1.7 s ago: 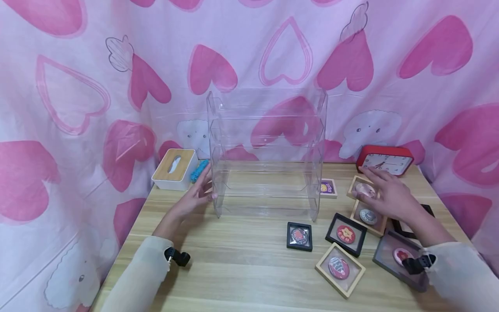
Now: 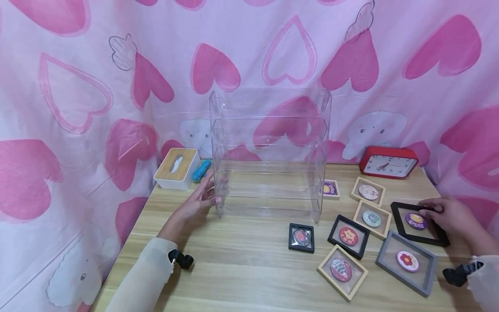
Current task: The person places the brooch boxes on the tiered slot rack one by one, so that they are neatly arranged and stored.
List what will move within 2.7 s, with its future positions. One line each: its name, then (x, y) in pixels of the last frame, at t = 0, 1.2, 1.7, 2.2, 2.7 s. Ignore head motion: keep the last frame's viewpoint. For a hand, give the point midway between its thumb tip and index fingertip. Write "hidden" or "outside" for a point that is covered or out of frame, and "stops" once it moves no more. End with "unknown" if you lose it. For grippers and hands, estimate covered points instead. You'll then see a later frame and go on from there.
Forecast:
black frame box with purple and yellow brooch: (419, 223) (419, 210) (402, 186) (387, 162) (374, 135)
right hand: (428, 210) (438, 196) (423, 171) (416, 146) (401, 116)

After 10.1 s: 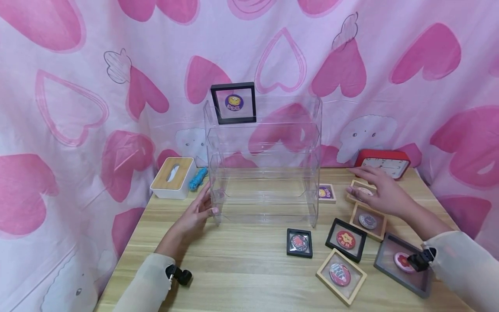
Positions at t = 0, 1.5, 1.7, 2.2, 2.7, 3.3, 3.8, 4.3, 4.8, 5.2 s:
gray frame box with red flower brooch: (404, 264) (404, 264) (404, 264) (404, 264) (404, 264) (405, 263) (407, 259) (408, 236) (385, 187) (365, 151)
right hand: (351, 184) (374, 209) (380, 214) (394, 233) (418, 249) (427, 256) (429, 248) (429, 224) (415, 176) (396, 134)

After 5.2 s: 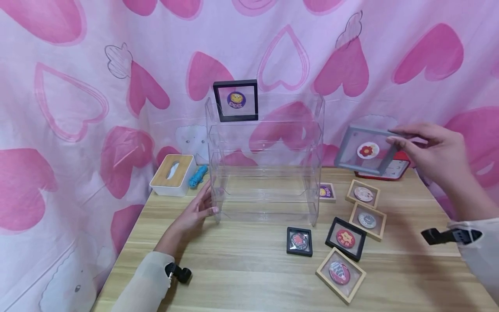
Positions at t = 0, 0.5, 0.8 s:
gray frame box with red flower brooch: (368, 151) (332, 109) (312, 84)
right hand: (398, 135) (358, 88) (340, 65)

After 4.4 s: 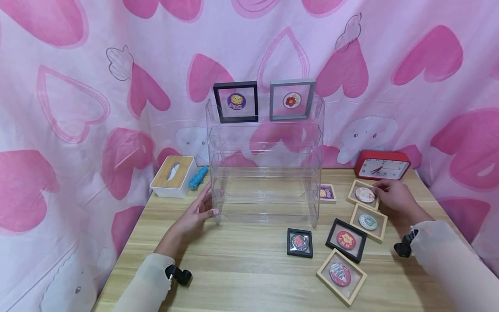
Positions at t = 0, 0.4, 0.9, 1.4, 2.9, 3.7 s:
wooden frame box with pale pink brooch: (364, 195) (366, 192) (368, 181) (369, 164) (292, 126) (253, 132)
right hand: (378, 191) (379, 185) (382, 172) (385, 152) (304, 113) (261, 122)

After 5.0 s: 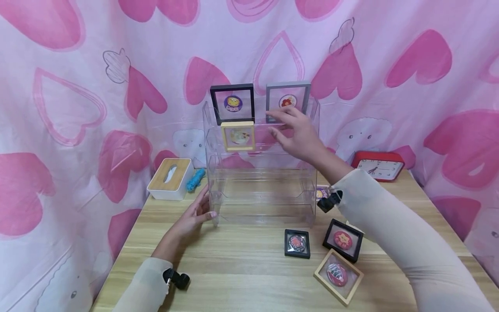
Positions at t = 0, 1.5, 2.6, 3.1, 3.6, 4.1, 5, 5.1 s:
wooden frame box with blue-gray brooch: hidden (365, 222) (365, 221) (365, 209) (359, 188) (346, 166) (297, 123) (294, 120)
right hand: (269, 121) (367, 197) (378, 215) (379, 201) (376, 179) (362, 157) (313, 115) (311, 113)

